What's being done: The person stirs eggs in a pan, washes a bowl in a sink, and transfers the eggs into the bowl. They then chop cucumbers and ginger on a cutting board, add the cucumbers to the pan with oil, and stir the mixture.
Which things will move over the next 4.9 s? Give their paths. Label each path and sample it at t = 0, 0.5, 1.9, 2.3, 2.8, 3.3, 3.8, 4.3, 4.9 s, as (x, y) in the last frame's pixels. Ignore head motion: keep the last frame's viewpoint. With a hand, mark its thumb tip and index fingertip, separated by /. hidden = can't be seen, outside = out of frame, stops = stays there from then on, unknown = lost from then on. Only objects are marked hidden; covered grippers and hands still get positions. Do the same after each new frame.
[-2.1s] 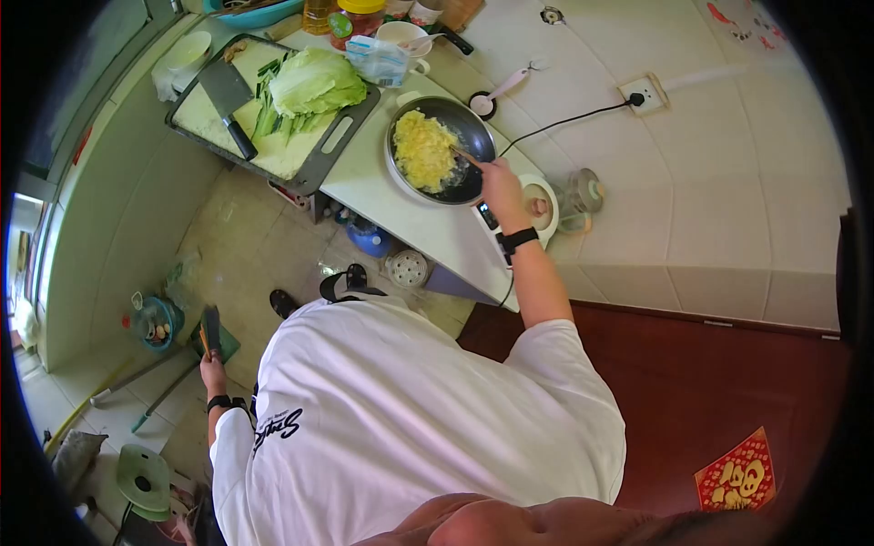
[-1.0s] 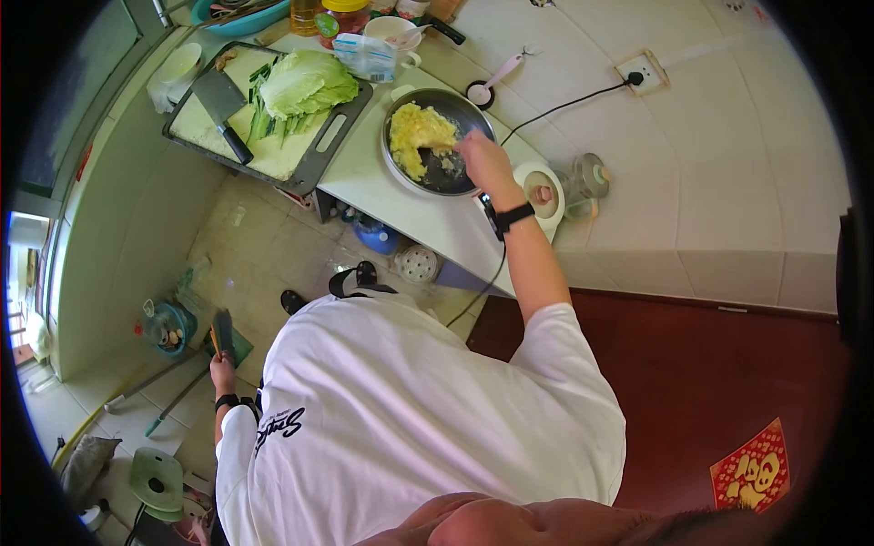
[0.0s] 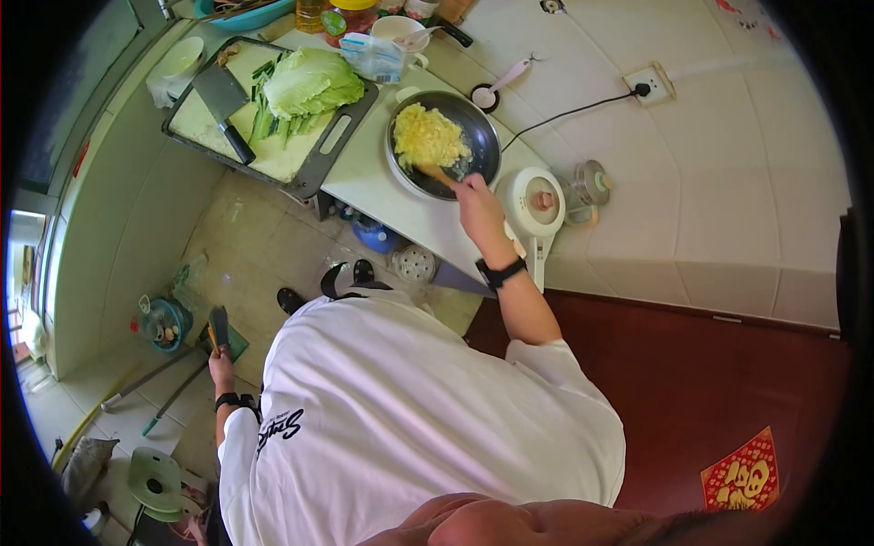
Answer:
wooden spatula: (442, 177) (466, 162) (464, 149) (478, 154) (470, 139) (449, 143) (439, 139) (467, 144) (487, 130)
right hand: (459, 196)/(450, 191) (494, 172)/(491, 167) (483, 157)/(475, 154) (501, 165)/(496, 163) (484, 149)/(478, 148) (464, 146)/(459, 142) (460, 151)/(454, 146) (488, 152)/(481, 148) (502, 145)/(496, 140)

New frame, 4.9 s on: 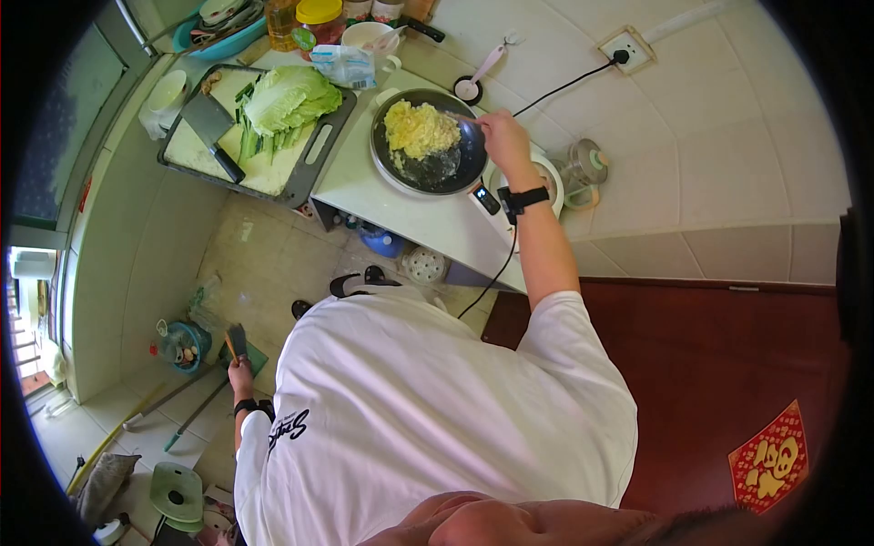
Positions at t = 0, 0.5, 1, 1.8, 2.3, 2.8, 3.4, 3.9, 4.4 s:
wooden spatula: (464, 119) (452, 138) (430, 131) (455, 159) (461, 170) (451, 178) (430, 155) stops
pair of wooden chopsticks: (232, 349) (229, 358) (224, 350) (143, 255) (186, 94) (228, 84) (198, 98) stops
long metal turner: hidden hidden hidden (168, 27) (168, 27) (168, 27) (159, 20) (165, 10) (145, 6)
left hand: (240, 354)/(246, 356) (240, 368)/(244, 367) (234, 357)/(239, 358) (152, 266)/(155, 266) (170, 117)/(173, 108) (213, 102)/(218, 93) (185, 10)/(185, 16) (214, 10)/(216, 14) (213, 7)/(220, 5)
right hand: (484, 132)/(476, 128) (469, 150)/(461, 144) (444, 146)/(438, 141) (476, 181)/(475, 173) (438, 187)/(444, 177) (417, 191)/(431, 180) (377, 150)/(393, 137) (243, 62)/(248, 41) (228, 12)/(236, 1)

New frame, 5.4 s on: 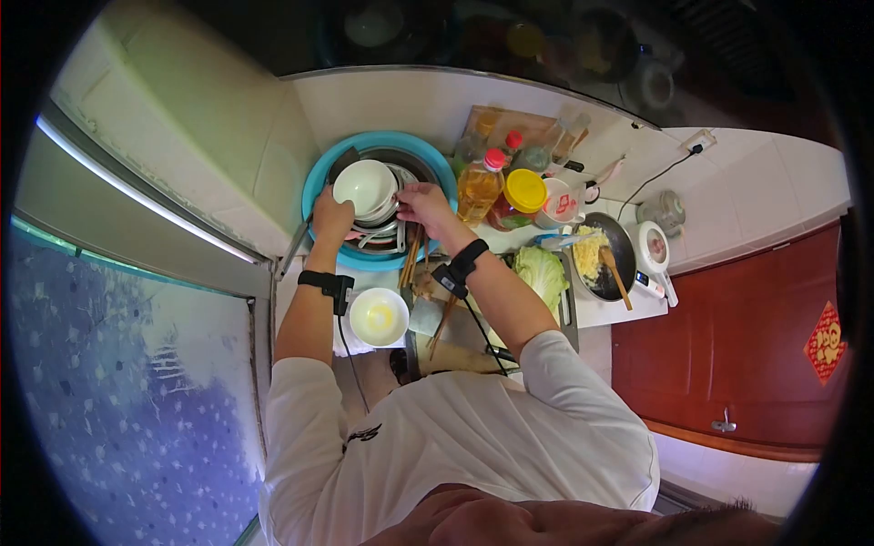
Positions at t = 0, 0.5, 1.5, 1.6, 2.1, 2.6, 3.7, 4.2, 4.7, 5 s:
stack of white bowls: (365, 190) (374, 185) (405, 171) (413, 165) (380, 184) (372, 192) (372, 192) (372, 192) (372, 192) hidden
stainless steel bowl: hidden hidden (367, 201) (371, 199) (302, 238) (332, 298) (609, 488) (633, 512) outside outside
left hand: (346, 200)/(339, 185) (358, 201)/(341, 177) (361, 210)/(351, 203) (348, 205)/(337, 198) (282, 273)/(269, 268) (310, 336)/(297, 317) (616, 493)/(605, 495) (642, 507)/(637, 510) outside outside
right hand: (397, 190)/(399, 188) (389, 196)/(407, 184) (418, 185)/(428, 174) (424, 182)/(435, 170) (396, 192)/(411, 174) (417, 216)/(426, 194) (607, 512)/(602, 515) (632, 530)/(626, 534) outside outside

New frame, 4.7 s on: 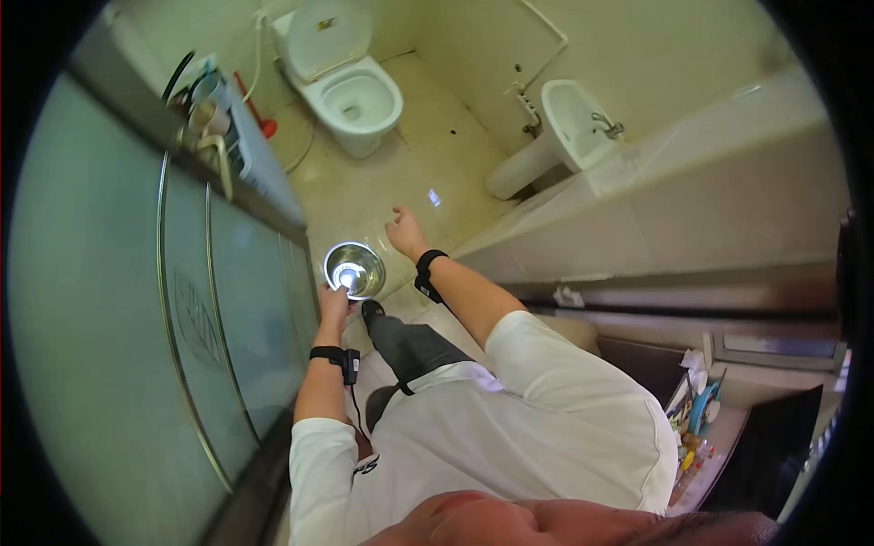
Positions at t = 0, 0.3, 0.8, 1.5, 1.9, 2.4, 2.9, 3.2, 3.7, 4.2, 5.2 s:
stainless steel bowl: (354, 272) (395, 172) (513, 91) (568, 131) (566, 146) (559, 159) (579, 101) (590, 80) (528, 128) (388, 361) (545, 438)
left hand: (346, 285)/(334, 279) (384, 182)/(370, 176) (504, 86)/(495, 84) (562, 117)/(556, 121) (561, 134)/(559, 141) (550, 149)/(546, 154) (566, 93)/(580, 94) (577, 72)/(593, 79) (534, 123)/(536, 126) (399, 339)/(382, 370) (544, 423)/(553, 444)
right hand: (387, 224)/(395, 209) (460, 150)/(471, 152) (592, 121)/(598, 135) (615, 135)/(618, 131) (613, 133)/(619, 130) (616, 132)/(620, 128) (615, 129)/(620, 139) (613, 121)/(619, 133) (408, 177)/(395, 193) (323, 264)/(313, 270) (417, 450)/(399, 433)

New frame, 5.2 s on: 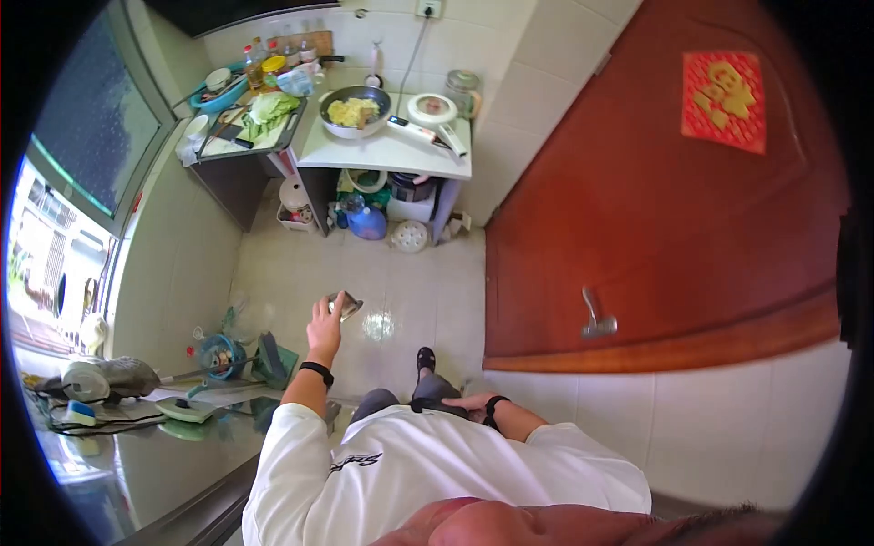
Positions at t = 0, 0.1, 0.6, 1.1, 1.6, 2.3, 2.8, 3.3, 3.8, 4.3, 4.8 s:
wooden spatula: (363, 117) (363, 117) (363, 117) (363, 117) (384, 96) (372, 107) (363, 99) (366, 110) (353, 107) (373, 100) (352, 104)
scrambled eggs: (351, 112) (351, 112) (351, 112) (351, 112) (350, 112) (347, 115) (341, 114) (345, 128) (347, 122) (351, 136) (348, 127)
stainless steel bowl: (343, 304) (336, 291) (318, 232) (319, 169) (322, 163) (316, 162) (317, 167) (318, 169) (317, 174) (320, 169) (318, 162)
left hand: (332, 319)/(340, 291) (328, 308)/(333, 283) (309, 243)/(297, 231) (313, 180)/(307, 178) (316, 170)/(310, 171) (307, 166)/(302, 168) (308, 172)/(304, 173) (309, 174)/(304, 174) (309, 179)/(304, 179) (311, 174)/(306, 175) (307, 162)/(307, 169)
right hand: (442, 401)/(442, 416) (447, 379)/(454, 392) (457, 299)/(465, 304) (369, 128)/(371, 118) (395, 85)/(393, 83) (376, 100)/(378, 102) (383, 92)/(376, 88) (374, 100)/(375, 101) (375, 93)/(366, 93) (386, 89)/(387, 90) (370, 90)/(363, 91)

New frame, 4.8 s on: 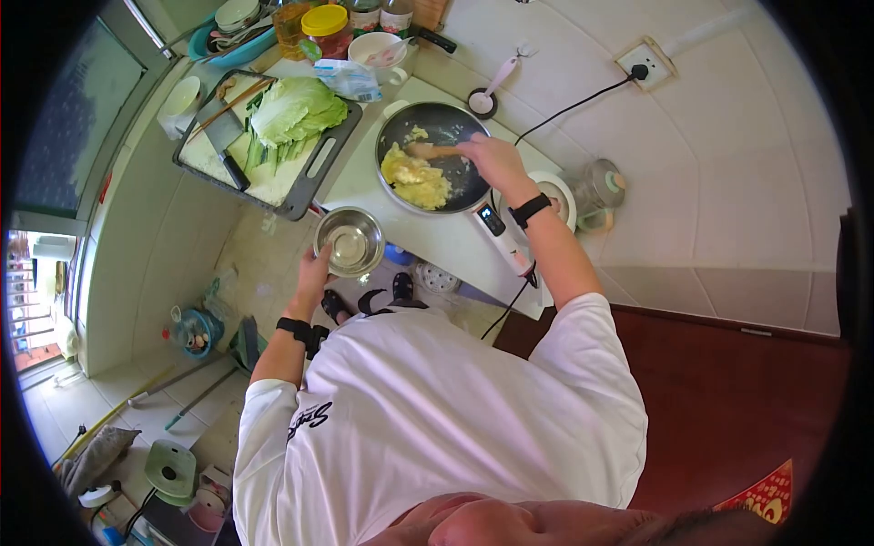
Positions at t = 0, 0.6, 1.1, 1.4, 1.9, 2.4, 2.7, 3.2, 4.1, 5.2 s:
wooden spatula: (436, 150) (476, 177) (454, 178) (450, 176) (462, 166) (440, 172) (470, 173) (471, 187) (460, 173) (473, 182)
scrambled eggs: (415, 179) (414, 175) (414, 175) (414, 166) (416, 163) (429, 158) stops
stainless steel bowl: (348, 242) (352, 236) (352, 235) (349, 239) (350, 236) (351, 236) (350, 235) (356, 228) (354, 217) (353, 214)
left hand: (330, 244)/(329, 242) (325, 230)/(328, 238) (324, 230)/(331, 235) (322, 233)/(327, 239) (320, 230)/(329, 236) (324, 231)/(331, 237) (323, 228)/(330, 235) (330, 224)/(336, 226) (331, 216)/(327, 218) (332, 213)/(329, 215)
right hand: (474, 157)/(461, 151) (509, 184)/(503, 179) (481, 181)/(479, 182) (474, 180)/(472, 181) (486, 175)/(484, 176) (465, 182)/(465, 178) (498, 185)/(495, 182) (497, 192)/(493, 189) (491, 177)/(489, 173) (506, 184)/(503, 181)

